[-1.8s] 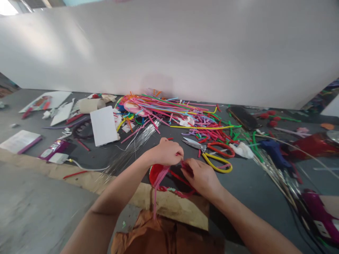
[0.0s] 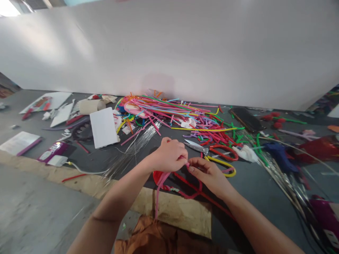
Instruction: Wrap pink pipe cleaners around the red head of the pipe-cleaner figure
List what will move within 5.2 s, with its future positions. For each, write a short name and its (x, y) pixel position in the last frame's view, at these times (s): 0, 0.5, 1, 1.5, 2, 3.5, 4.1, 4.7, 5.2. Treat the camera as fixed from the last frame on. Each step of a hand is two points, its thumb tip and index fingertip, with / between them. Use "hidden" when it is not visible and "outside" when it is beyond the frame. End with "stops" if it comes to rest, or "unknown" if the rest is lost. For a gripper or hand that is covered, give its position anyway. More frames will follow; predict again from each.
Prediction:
red and pink pipe-cleaner figure: (176, 176) (178, 179) (177, 177) (178, 178) (180, 178) (179, 161) (176, 165) (171, 164) (171, 166)
left hand: (184, 159)/(184, 165) (188, 162)/(186, 167) (185, 160)/(185, 165) (187, 160)/(186, 166) (187, 159)/(185, 164) (176, 142)/(176, 144) (175, 145)/(177, 147) (171, 144)/(173, 145) (172, 146)/(174, 148)
right hand: (188, 168)/(185, 165) (185, 173)/(190, 175) (188, 169)/(187, 164) (191, 163)/(192, 171) (193, 162)/(193, 169) (200, 158)/(198, 162) (192, 165)/(193, 168) (183, 173)/(181, 172) (186, 166)/(186, 170)

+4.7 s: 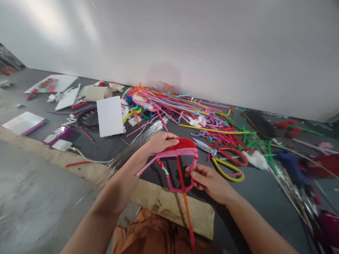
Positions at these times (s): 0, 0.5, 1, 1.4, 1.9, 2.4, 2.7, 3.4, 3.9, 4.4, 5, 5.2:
red and pink pipe-cleaner figure: (179, 161) (178, 163) (180, 166) (205, 153) (203, 152) (200, 154) (198, 153) (198, 165) stops
left hand: (180, 141)/(180, 142) (181, 143)/(182, 146) (184, 148)/(185, 148) (183, 140)/(185, 131) (186, 138)/(184, 130) (182, 133)/(178, 136) (182, 134)/(178, 137) (192, 145)/(187, 146) (192, 145)/(189, 146) (193, 146)/(188, 148) (193, 152)/(193, 149) (193, 153)/(195, 151)
right hand: (191, 172)/(188, 171) (195, 166)/(193, 169) (198, 166)/(193, 161) (222, 150)/(220, 149) (221, 151)/(217, 146) (218, 152)/(213, 149) (218, 152)/(221, 141) (201, 160)/(208, 142) (202, 161)/(208, 143) (201, 160)/(208, 143) (205, 159)/(212, 143) (204, 159)/(212, 142)

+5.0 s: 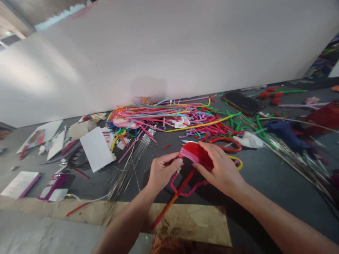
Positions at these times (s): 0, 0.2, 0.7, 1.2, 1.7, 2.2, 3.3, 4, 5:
red and pink pipe-cleaner figure: (193, 169) (193, 169) (189, 163) (191, 165) (190, 167) (192, 161) (192, 158) (195, 170) (194, 168)
left hand: (182, 160)/(182, 155) (182, 160)/(184, 157) (178, 154)/(179, 158) (182, 161)/(182, 164) (181, 158)/(181, 163) (183, 159)/(182, 159) (185, 166)/(188, 155) (178, 157)/(180, 160) (185, 165)/(185, 165)
right hand: (196, 162)/(197, 143) (196, 162)/(197, 143) (191, 171)/(193, 164) (195, 168)/(193, 168) (196, 169)/(196, 171) (190, 170)/(185, 167) (187, 177)/(181, 169) (203, 151)/(198, 144) (194, 164)/(194, 142)

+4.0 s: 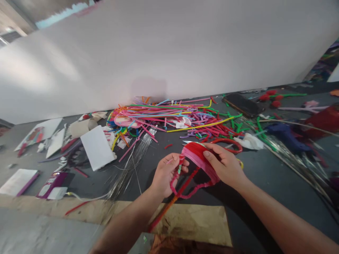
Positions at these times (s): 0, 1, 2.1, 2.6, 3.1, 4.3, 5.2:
red and pink pipe-cleaner figure: (197, 169) (196, 168) (192, 161) (183, 148) (188, 153) (193, 154) (192, 153)
left hand: (180, 157)/(181, 160) (187, 165)/(187, 164) (177, 157)/(177, 159) (166, 149)/(164, 149) (170, 150)/(169, 152) (175, 150)/(174, 153) (174, 152)/(173, 154)
right hand: (204, 151)/(200, 144) (196, 164)/(196, 142) (203, 157)/(205, 136) (192, 171)/(186, 162) (198, 160)/(192, 155) (213, 142)/(209, 146) (214, 142)/(207, 144)

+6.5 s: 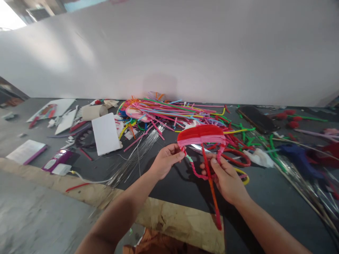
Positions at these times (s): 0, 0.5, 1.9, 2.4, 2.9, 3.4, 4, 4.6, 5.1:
red and pink pipe-cleaner figure: (203, 150) (203, 150) (183, 171) (184, 171) (198, 174) (219, 188) (217, 188) (217, 188) (220, 182)
left hand: (186, 153)/(185, 150) (184, 151)/(179, 157) (153, 164)/(158, 161) (170, 162)/(165, 165) (188, 162)/(182, 160) (194, 167)/(199, 170) (202, 187)/(197, 188) (201, 191)/(197, 191) (199, 200)/(203, 188)
right hand: (210, 159)/(206, 157) (210, 159)/(206, 156) (203, 171)/(206, 177) (198, 177)/(194, 178) (221, 156)/(218, 147) (217, 159)/(210, 158) (217, 160)/(210, 158) (218, 159)/(211, 157) (225, 154)/(217, 153)

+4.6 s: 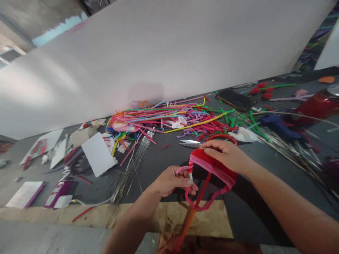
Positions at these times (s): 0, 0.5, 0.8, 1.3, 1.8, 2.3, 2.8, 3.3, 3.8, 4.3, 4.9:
red and pink pipe-cleaner figure: (209, 177) (209, 170) (204, 159) (187, 148) (189, 148) (191, 149) (187, 147) (156, 155) (179, 173) (182, 157) (181, 162)
left hand: (195, 184)/(193, 185) (194, 193)/(198, 180) (191, 175)/(192, 171) (188, 168)/(184, 158) (192, 172)/(186, 162) (194, 174)/(188, 164) (185, 166)/(183, 158) (171, 169)/(179, 164) (194, 189)/(209, 189) (200, 185)/(207, 190) (205, 195)/(213, 192)
right hand: (204, 149)/(199, 149) (208, 143)/(203, 144) (220, 131)/(211, 133) (206, 141)/(208, 149) (209, 139)/(210, 144) (212, 135)/(213, 142) (216, 132)/(212, 134) (201, 151)/(197, 150) (203, 154)/(198, 157) (213, 135)/(209, 138) (205, 157)/(197, 156)

